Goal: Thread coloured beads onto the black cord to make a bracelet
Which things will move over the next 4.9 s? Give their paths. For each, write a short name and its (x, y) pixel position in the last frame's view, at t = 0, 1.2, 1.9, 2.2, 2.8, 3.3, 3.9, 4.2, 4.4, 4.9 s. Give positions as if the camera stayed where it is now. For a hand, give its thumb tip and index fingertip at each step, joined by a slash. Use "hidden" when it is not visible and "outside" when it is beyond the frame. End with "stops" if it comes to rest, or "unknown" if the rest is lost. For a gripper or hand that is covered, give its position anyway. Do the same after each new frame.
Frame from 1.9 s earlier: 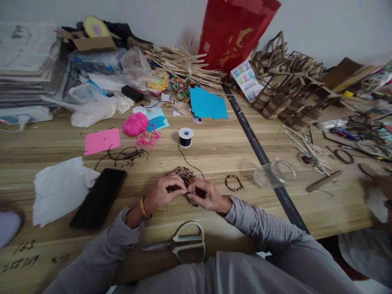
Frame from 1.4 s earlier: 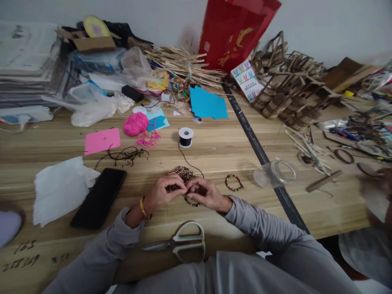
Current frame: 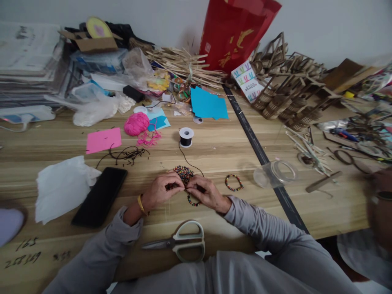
left hand: (185, 188)/(184, 190) (175, 190)/(176, 191) (171, 193)/(170, 197) (172, 193)/(169, 199) (178, 193)/(176, 196) (178, 191)/(178, 193) (179, 194)/(180, 196) (181, 194)/(180, 195) stops

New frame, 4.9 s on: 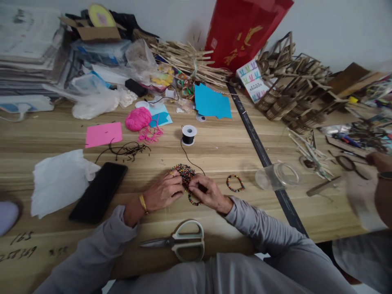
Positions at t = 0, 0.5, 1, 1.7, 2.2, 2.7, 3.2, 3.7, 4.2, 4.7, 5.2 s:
left hand: (184, 193)/(183, 195) (183, 185)/(184, 186) (184, 186)/(185, 187) (185, 188)/(186, 188) (184, 187)/(186, 188) (184, 187)/(186, 188) (185, 187)/(186, 188) (186, 188)/(187, 189) (186, 188)/(188, 189) (187, 190)/(186, 192) (189, 191)/(187, 192)

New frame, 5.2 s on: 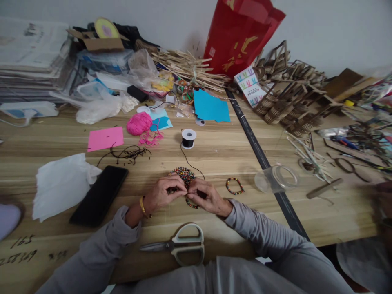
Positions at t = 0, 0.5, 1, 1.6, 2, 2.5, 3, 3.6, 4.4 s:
partly beaded bracelet cord: (192, 206) (192, 206) (197, 204) (198, 204) (189, 215) (194, 208) stops
left hand: (189, 193)/(187, 195) (189, 192)/(187, 194) (187, 189)/(185, 190) (184, 187)/(183, 189) (184, 186)/(183, 188) (182, 190)/(183, 192) (185, 194)/(185, 195) (188, 194)/(189, 195) (190, 194)/(191, 196)
right hand: (189, 196)/(190, 197) (188, 197)/(187, 194) (193, 187)/(194, 187) (198, 195)/(197, 194) (189, 211)/(189, 213) (190, 193)/(188, 191) (192, 190)/(190, 192) (193, 187)/(192, 188) (194, 186)/(193, 187)

